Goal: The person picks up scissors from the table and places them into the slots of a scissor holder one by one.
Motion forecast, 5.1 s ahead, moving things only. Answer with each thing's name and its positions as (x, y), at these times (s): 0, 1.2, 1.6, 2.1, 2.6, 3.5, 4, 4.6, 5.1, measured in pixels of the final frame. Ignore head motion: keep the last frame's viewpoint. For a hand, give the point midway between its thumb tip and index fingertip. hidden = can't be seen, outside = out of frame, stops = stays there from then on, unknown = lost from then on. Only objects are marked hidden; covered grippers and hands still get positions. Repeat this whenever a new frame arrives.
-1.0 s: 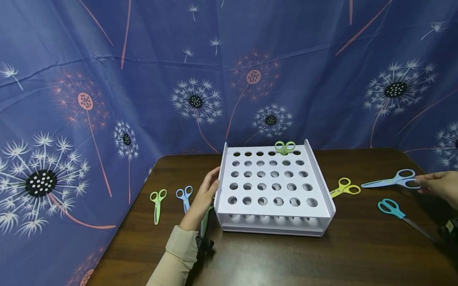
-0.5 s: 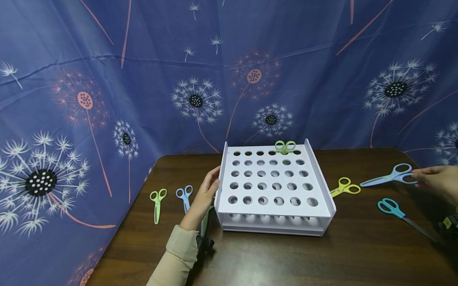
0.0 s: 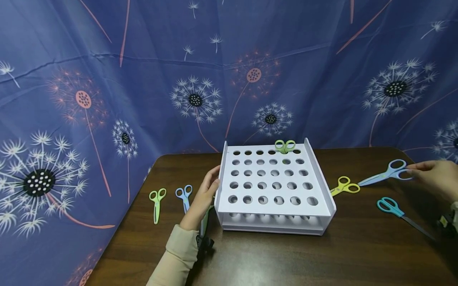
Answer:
light blue scissors: (387, 174) (381, 170) (381, 170) (381, 166) (378, 164) (376, 160) (375, 156) (373, 149) (366, 143)
right hand: (421, 169) (408, 162) (407, 160) (409, 157) (405, 154) (403, 149) (404, 144) (401, 137) (392, 128)

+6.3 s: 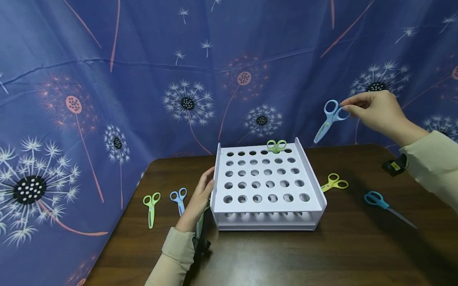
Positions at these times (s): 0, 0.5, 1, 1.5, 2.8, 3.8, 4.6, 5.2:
light blue scissors: (329, 122) (324, 119) (313, 121) (297, 119) (271, 125) (260, 128) (250, 132) (246, 137)
right hand: (351, 104) (346, 101) (335, 102) (315, 103) (286, 111) (273, 114) (262, 119) (256, 123)

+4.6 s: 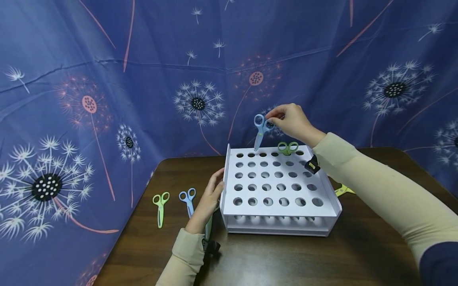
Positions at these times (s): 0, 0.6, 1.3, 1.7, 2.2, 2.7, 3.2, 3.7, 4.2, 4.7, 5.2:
light blue scissors: (260, 133) (257, 138) (254, 143) (253, 144) (253, 145) (252, 146) (252, 148) (252, 149) stops
right hand: (273, 119) (268, 124) (265, 131) (263, 133) (263, 134) (261, 137) (261, 141) (262, 143) (260, 145) stops

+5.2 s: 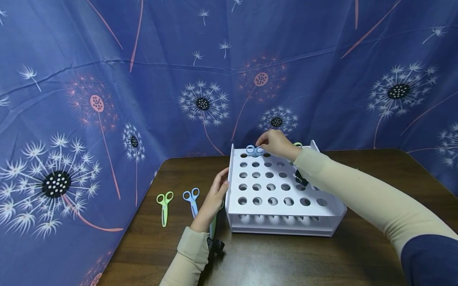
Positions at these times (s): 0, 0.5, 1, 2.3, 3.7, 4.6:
right hand: (264, 146) (264, 146) (268, 144) (286, 139) (321, 143) (334, 149)

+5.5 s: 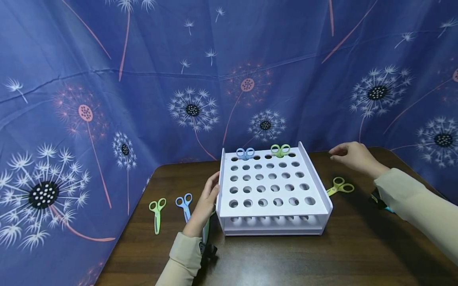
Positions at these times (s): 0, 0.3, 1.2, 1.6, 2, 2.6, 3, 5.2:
right hand: (337, 156) (341, 159) (348, 173) (352, 176) (355, 181) (357, 187) (358, 189) (361, 184)

